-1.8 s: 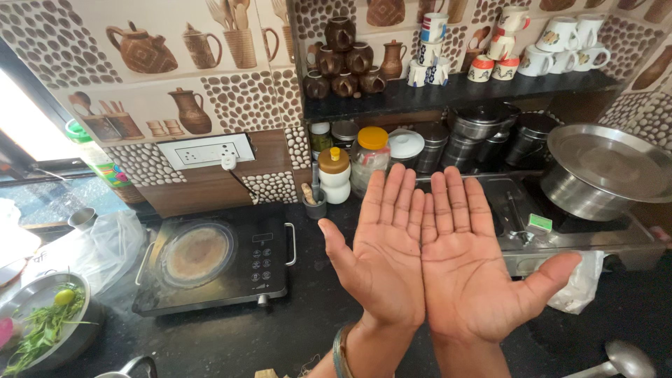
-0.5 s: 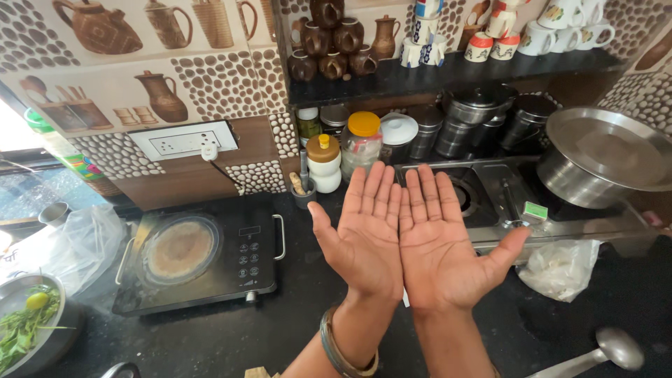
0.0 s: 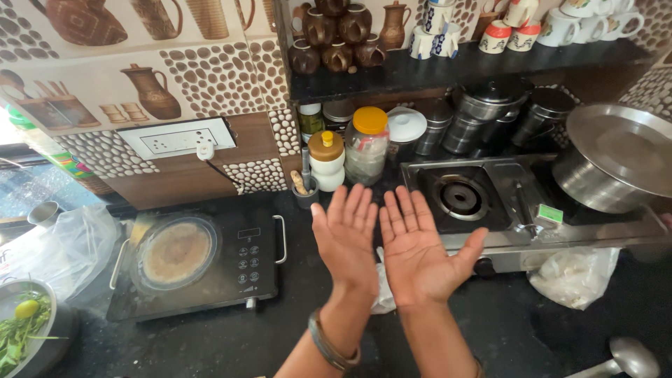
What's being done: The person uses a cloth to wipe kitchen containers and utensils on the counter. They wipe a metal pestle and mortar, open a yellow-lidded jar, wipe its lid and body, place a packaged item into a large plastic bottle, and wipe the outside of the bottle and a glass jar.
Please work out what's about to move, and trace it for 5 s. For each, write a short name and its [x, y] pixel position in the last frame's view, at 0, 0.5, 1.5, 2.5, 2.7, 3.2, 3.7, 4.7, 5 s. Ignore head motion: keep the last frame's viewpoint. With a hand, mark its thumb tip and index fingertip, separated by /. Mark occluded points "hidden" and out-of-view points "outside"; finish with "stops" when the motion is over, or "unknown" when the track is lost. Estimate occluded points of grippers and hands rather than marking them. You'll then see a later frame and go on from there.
grey metal mortar: [306, 196] [306, 196] [330, 232] [463, 354] [452, 357] [459, 350] stops
metal pestle: [306, 169] [306, 169] [331, 206] [506, 349] [494, 349] [498, 352] stops
large ginger piece: [298, 183] [298, 183] [319, 217] [477, 351] [466, 353] [464, 363] stops
small crumpled clear plastic bag: [383, 291] [383, 291] [411, 298] outside stops
left hand: [312, 212]/[345, 187] [309, 207]/[298, 217] [340, 240]/[305, 208] outside/[451, 310] [451, 367]/[437, 311] [364, 350]/[364, 330] outside [396, 364]/[421, 356] outside
right hand: [489, 229]/[410, 190] [418, 210]/[367, 197] [404, 285]/[400, 287] [501, 362]/[492, 342] [493, 369]/[484, 357] outside outside/[403, 373] outside outside

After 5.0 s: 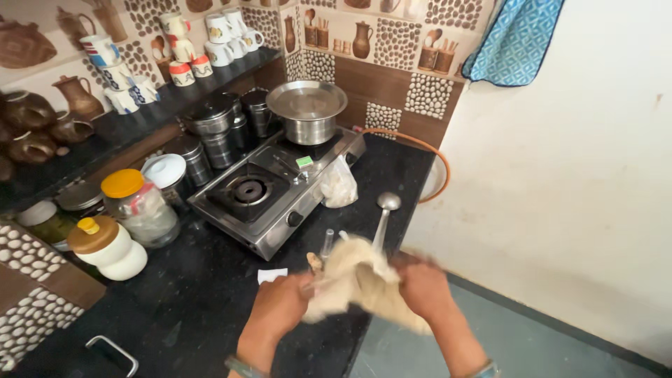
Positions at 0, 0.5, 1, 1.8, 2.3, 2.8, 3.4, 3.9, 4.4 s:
metal pestle: [328, 243] [328, 243] [328, 243] [328, 243] [328, 243] [331, 238] [371, 227] [380, 215] [383, 236]
large ginger piece: [314, 261] [314, 261] [314, 261] [298, 255] [297, 292] stops
beige cloth: [357, 281] [351, 281] [280, 311] [260, 315] [256, 320] [260, 320] [343, 229] [363, 291] [345, 241]
left hand: [310, 291]/[317, 279] [319, 255]/[328, 254] [276, 274]/[236, 252] [283, 312]/[280, 299] [260, 295]/[251, 293] [258, 299]/[252, 292] [345, 250]/[336, 227] [362, 268]/[369, 256] [353, 259]/[350, 248]
right hand: [407, 267]/[392, 247] [389, 256]/[384, 257] [351, 273]/[352, 269] [301, 264]/[296, 244] [307, 279]/[316, 275] [328, 238]/[331, 237] [373, 214]/[371, 225] [373, 207]/[383, 225] [386, 209]/[381, 221]

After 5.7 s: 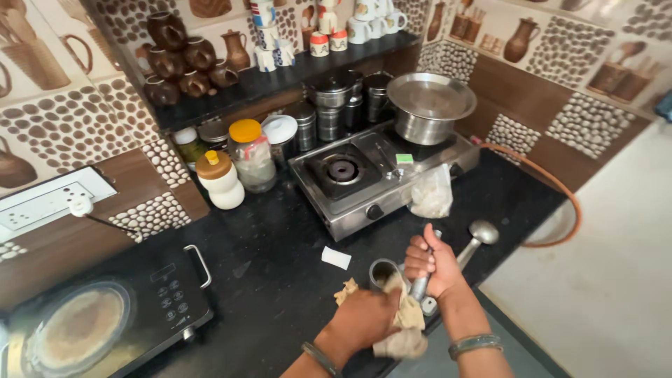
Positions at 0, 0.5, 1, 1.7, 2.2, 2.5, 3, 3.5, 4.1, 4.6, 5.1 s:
grey metal mortar: [383, 275] [383, 275] [383, 275] [383, 275] [383, 275] [383, 275] [388, 280] [424, 259] [430, 234] [480, 237] [454, 238]
metal pestle: [425, 268] [445, 247] [443, 224] [443, 207] stops
small ginger piece: [392, 277] [392, 277] [392, 277] [389, 272] [387, 268] [429, 261] [409, 239] stops
beige cloth: [403, 320] [352, 290] [345, 290] [355, 290] [354, 292] [341, 294] [350, 295] [393, 240] [403, 296] [437, 237] [424, 308]
left hand: [401, 327]/[390, 297] [364, 275]/[363, 263] [378, 259]/[354, 256] [378, 264]/[361, 260] [373, 256]/[358, 255] [350, 242]/[335, 246] [365, 247]/[350, 250] [414, 245]/[410, 242] [424, 207]/[434, 222] [478, 250]/[472, 237] [421, 231]/[439, 232]
right hand: [429, 224]/[429, 249] [451, 230]/[450, 235] [430, 228]/[442, 226] [389, 272]/[386, 267] [388, 267]/[395, 261] [422, 264]/[434, 234] [386, 298]/[388, 260] [427, 237]/[428, 239] [439, 231]/[443, 211] [471, 218]/[469, 215] [467, 222]/[459, 204]

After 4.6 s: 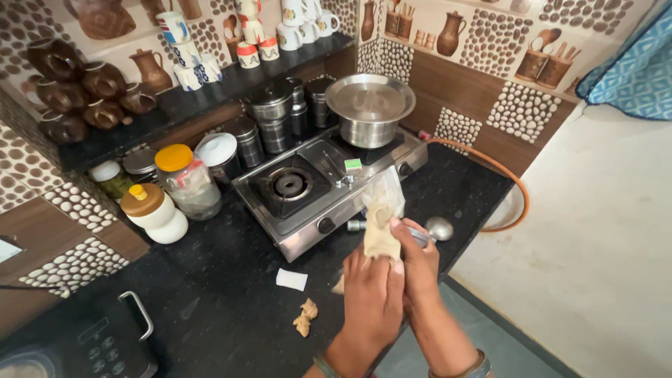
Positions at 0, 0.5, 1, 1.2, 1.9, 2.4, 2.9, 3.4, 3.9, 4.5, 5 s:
grey metal mortar: [415, 239] [386, 247] [368, 265] [363, 267] [337, 274] stops
metal pestle: [359, 225] [359, 225] [359, 225] [359, 225] [359, 225] [359, 225] [370, 205] [376, 204] [348, 229] [335, 245] [335, 245]
large ginger piece: [306, 317] [306, 317] [306, 317] [306, 317] [306, 317] [308, 287] [294, 241] [295, 241] [298, 251] [323, 256] [328, 257]
beige cloth: [379, 242] [381, 313] [365, 333] [357, 333] outside [242, 342] stops
left hand: [399, 266]/[395, 251] [355, 243]/[374, 241] [343, 252]/[365, 248] [338, 252]/[360, 257] [269, 312]/[264, 300] [313, 311]/[308, 289] [304, 266]/[294, 249] [304, 262]/[293, 244] [307, 264]/[293, 244] [325, 264]/[322, 243] [337, 265]/[331, 249]
right hand: [399, 225]/[401, 219] [390, 234]/[385, 211] [347, 277]/[375, 241] [342, 278]/[372, 247] [323, 289]/[351, 245] [342, 253]/[357, 234] [373, 212]/[373, 225] [377, 210]/[377, 218] [347, 245]/[352, 241] [365, 250]/[358, 233] [361, 247]/[357, 237]

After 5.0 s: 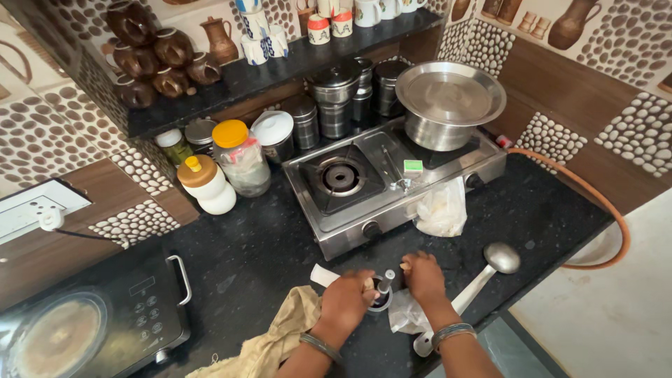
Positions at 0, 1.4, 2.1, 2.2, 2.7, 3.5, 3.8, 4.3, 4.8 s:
grey metal mortar: [380, 297] [370, 300] [369, 298] [373, 295] [382, 281] [390, 291] [462, 241] [489, 215] [484, 224]
metal pestle: [385, 282] [385, 282] [372, 276] [380, 272] [400, 255] [402, 266] [485, 214] [508, 194] [497, 197]
large ginger piece: [369, 286] [365, 294] [365, 292] [370, 289] [379, 271] [385, 290] [461, 241] [488, 215] [480, 215]
small ginger piece: [404, 267] [374, 307] hidden hidden hidden [397, 296] hidden hidden hidden
beige cloth: [273, 341] [242, 366] [272, 355] [284, 347] [320, 323] [353, 327] [390, 270] [422, 235] [410, 245]
left hand: [377, 294]/[373, 273] [300, 329]/[292, 307] [324, 301]/[324, 299] [320, 294]/[322, 296] [347, 303]/[356, 285] [374, 259]/[373, 265] [402, 220]/[401, 231] [428, 206]/[427, 213] [408, 205]/[409, 212]
right hand: [407, 271]/[405, 259] [359, 317]/[378, 278] [360, 315]/[377, 283] [362, 311]/[381, 288] [358, 291]/[370, 272] [374, 310]/[390, 264] [450, 256]/[471, 235] [478, 224]/[498, 208] [452, 228]/[463, 223]

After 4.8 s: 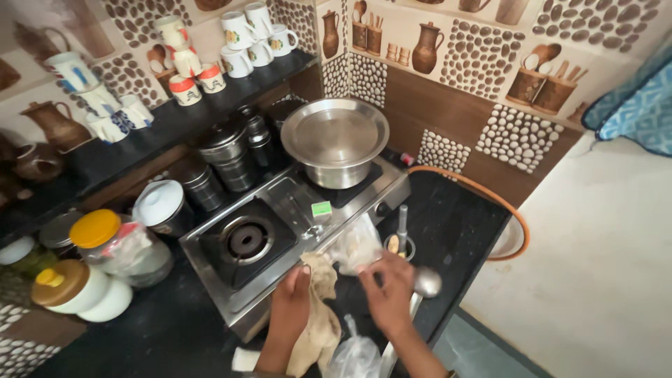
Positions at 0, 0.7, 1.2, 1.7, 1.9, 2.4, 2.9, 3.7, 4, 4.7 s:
beige cloth: [316, 315] outside outside outside outside outside [289, 371] [278, 342] [274, 344] [260, 342]
left hand: [306, 269]/[311, 273] [297, 358]/[307, 342] [286, 364]/[293, 353] [274, 366]/[269, 354] [273, 360]/[265, 343] [252, 371]/[251, 356] [194, 310]/[190, 268] [164, 296]/[153, 265] [161, 298]/[158, 270] [139, 296]/[142, 268]
right hand: [360, 277]/[371, 268] [302, 346]/[317, 337] [287, 358]/[287, 332] [303, 335]/[303, 331] [309, 324]/[310, 319] [389, 293]/[390, 289] [373, 332]/[390, 337] [403, 293]/[389, 295] [390, 291]/[391, 273] [393, 294]/[394, 292]

